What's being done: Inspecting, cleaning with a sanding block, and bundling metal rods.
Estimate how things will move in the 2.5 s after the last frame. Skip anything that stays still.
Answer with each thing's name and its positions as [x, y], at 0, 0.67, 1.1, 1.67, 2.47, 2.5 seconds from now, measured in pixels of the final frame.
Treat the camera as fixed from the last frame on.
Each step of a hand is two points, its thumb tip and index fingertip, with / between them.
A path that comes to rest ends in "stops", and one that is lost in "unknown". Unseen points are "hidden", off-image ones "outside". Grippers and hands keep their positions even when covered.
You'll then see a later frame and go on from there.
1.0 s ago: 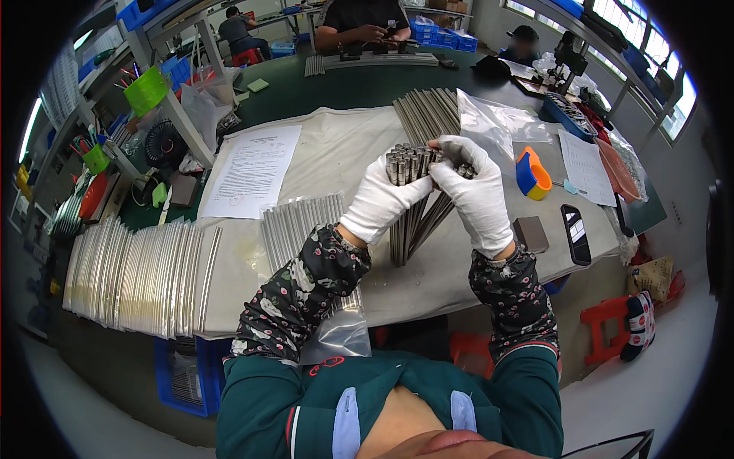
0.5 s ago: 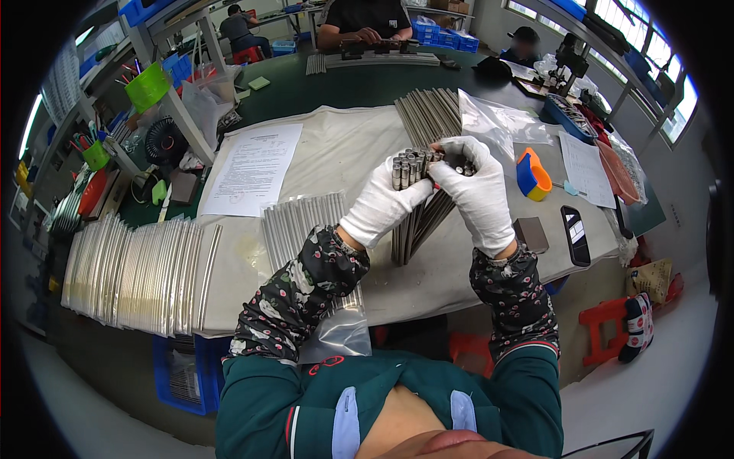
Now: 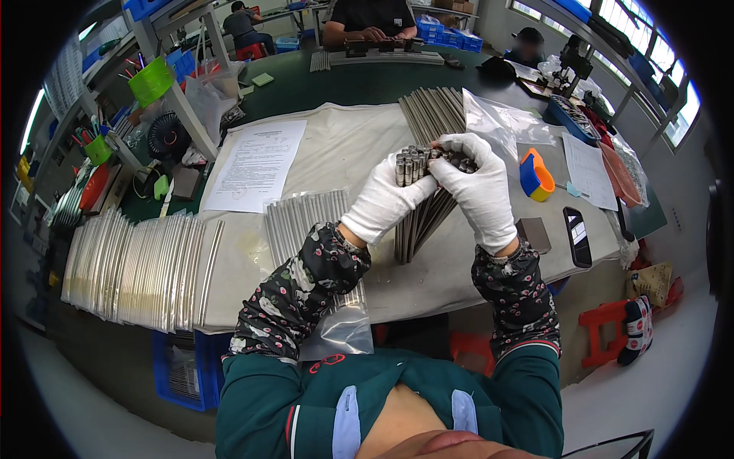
left hand: [436, 177]/[434, 159] [429, 182]/[428, 166] [435, 185]/[432, 170] [429, 185]/[418, 174] [432, 200]/[419, 167] [433, 203]/[419, 167]
right hand: [435, 162]/[436, 150] [433, 161]/[431, 150] [428, 165]/[428, 151] [428, 163]/[427, 151] [414, 176]/[408, 147] [413, 178]/[407, 144]

